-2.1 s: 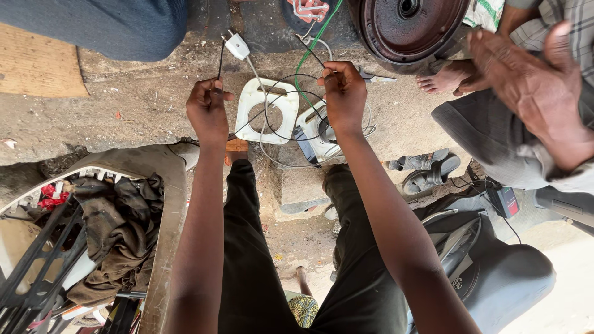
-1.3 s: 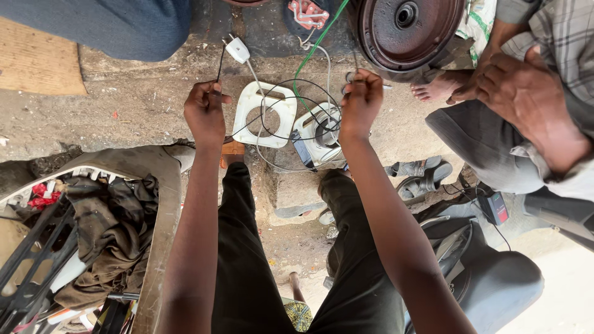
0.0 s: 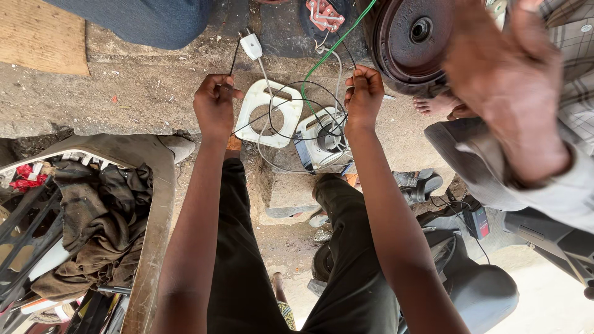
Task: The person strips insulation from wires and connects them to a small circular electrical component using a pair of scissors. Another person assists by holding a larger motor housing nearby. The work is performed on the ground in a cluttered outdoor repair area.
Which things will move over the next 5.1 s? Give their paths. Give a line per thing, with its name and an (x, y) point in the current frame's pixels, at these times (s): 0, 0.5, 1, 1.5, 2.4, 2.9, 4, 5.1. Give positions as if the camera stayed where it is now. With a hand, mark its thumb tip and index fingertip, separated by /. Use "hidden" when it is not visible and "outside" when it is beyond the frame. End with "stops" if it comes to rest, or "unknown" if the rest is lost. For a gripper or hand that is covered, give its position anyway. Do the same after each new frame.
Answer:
left hand: (228, 79)/(233, 80) (228, 78)/(231, 80) (224, 81)/(231, 78) (227, 80)/(231, 81) (224, 81)/(231, 82) (231, 74)/(234, 75) (237, 67)/(240, 70) (240, 67)/(237, 69)
right hand: (357, 75)/(355, 70) (357, 74)/(354, 69) (358, 75)/(355, 76) (357, 77)/(354, 72) (363, 85)/(362, 81) (340, 80)/(338, 74) (339, 84)/(336, 78) (344, 87)/(341, 80)

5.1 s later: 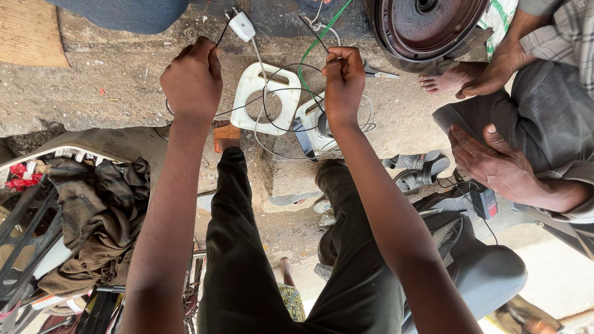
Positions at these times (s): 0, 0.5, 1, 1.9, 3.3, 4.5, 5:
thin black wire leads: (277, 90) (276, 89) (281, 88) (279, 90) (266, 89) (263, 89) (268, 89)
right hand: (332, 62)/(328, 54) (333, 63)/(329, 54) (376, 56)/(376, 51) (353, 50)/(350, 46) (326, 63)/(323, 64) (326, 66)/(322, 65) (324, 72)/(322, 69)

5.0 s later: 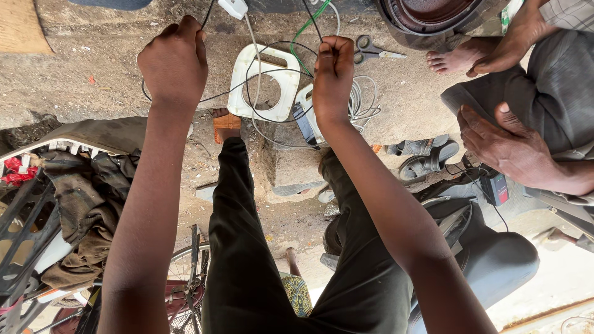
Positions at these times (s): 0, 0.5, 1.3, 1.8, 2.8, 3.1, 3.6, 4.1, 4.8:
thin black wire leads: (264, 71) (251, 84) (235, 84) (243, 88) (137, 96) (31, 203) hidden hidden hidden
left hand: (197, 32)/(192, 37) (201, 92)/(201, 91) (242, 124)/(239, 117) (250, 131)/(254, 123) (101, 123)/(144, 109) unknown
right hand: (324, 49)/(321, 46) (288, 83)/(281, 82) (248, 119)/(248, 113) (267, 117)/(264, 112) (185, 191)/(180, 139) (129, 251)/(106, 204) (99, 196)/(97, 171) unknown

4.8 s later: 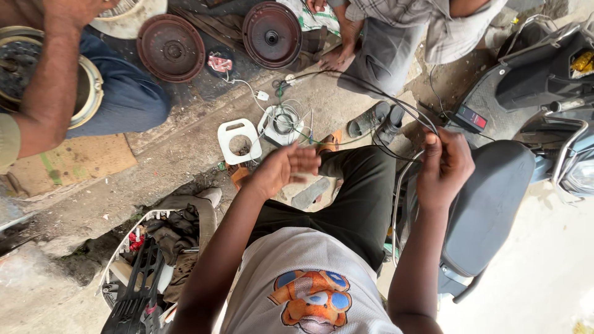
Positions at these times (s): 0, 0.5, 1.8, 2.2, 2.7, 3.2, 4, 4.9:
thin black wire leads: (413, 113) (491, 190) (362, 14) (378, 43) (390, 66) hidden hidden hidden
round dark disc component with pink block and white wires: (220, 64) (220, 64) (220, 64) (220, 64) (331, 46) (351, 15) (302, 144) (176, 327)
left hand: (293, 142)/(313, 154) (303, 151)/(303, 166) (299, 176)/(298, 175) (286, 150)/(292, 152) (318, 96)/(327, 103) (323, 90)/(331, 102) (281, 137)/(284, 137) (233, 166)/(239, 163)
right hand: (433, 133)/(431, 134) (559, 148)/(545, 152) outside (382, 32)/(378, 35) (394, 56)/(389, 60) (389, 181)/(395, 179) (369, 192)/(370, 188) (275, 187)/(276, 177)

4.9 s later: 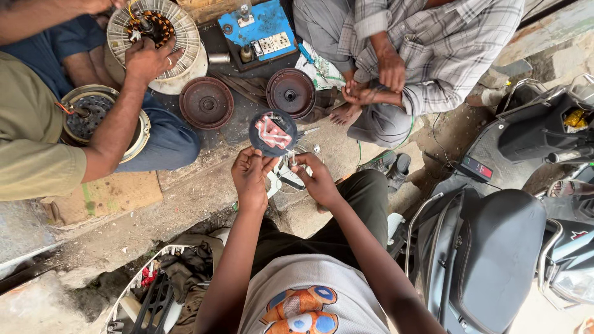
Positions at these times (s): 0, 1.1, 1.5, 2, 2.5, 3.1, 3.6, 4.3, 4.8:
round dark disc component with pink block and white wires: (273, 133) (273, 124) (290, 130) (292, 133) (290, 135) (293, 135) (298, 138) (301, 140) (315, 146)
left hand: (258, 149)/(263, 147) (256, 149)/(258, 141) (264, 156)/(268, 147) (266, 160)/(271, 150) (262, 161)/(268, 154) (262, 162)/(269, 152) (265, 161)/(272, 153) (267, 160)/(275, 153) (268, 167)/(269, 152)
right hand: (292, 169)/(293, 161) (315, 177)/(312, 163) (333, 192)/(328, 178) (332, 207)/(323, 191) (335, 201)/(325, 184) (336, 203)/(330, 184) (335, 200)/(324, 184) (334, 200)/(323, 186) (345, 210)/(329, 189)

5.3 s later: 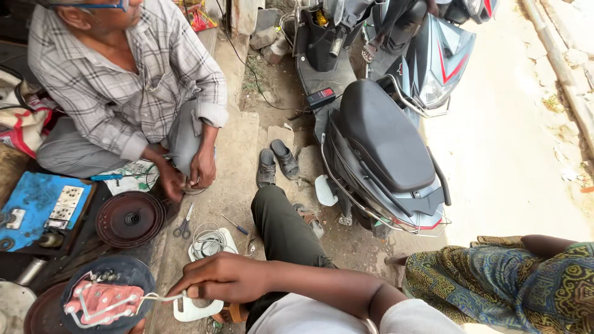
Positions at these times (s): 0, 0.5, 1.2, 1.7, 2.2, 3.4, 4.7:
white plastic cover with round hole and handle: outside outside outside (124, 281) (121, 282) outside hidden
round dark disc component with pink block and white wires: (108, 295) (150, 287) (150, 293) (157, 266) (168, 241) (169, 242) (166, 224)
left hand: (142, 324)/(133, 311) (150, 333)/(154, 312) (149, 315)/(152, 310) (179, 314)/(178, 319) (183, 301)/(188, 302) (20, 328)/(34, 326) (181, 274)/(191, 266)
right hand: (198, 293)/(171, 296) (220, 304)/(207, 296) (165, 276)/(167, 276) (163, 252)/(163, 252) (177, 230)/(179, 231) (181, 229)/(181, 229) (177, 216)/(179, 217)

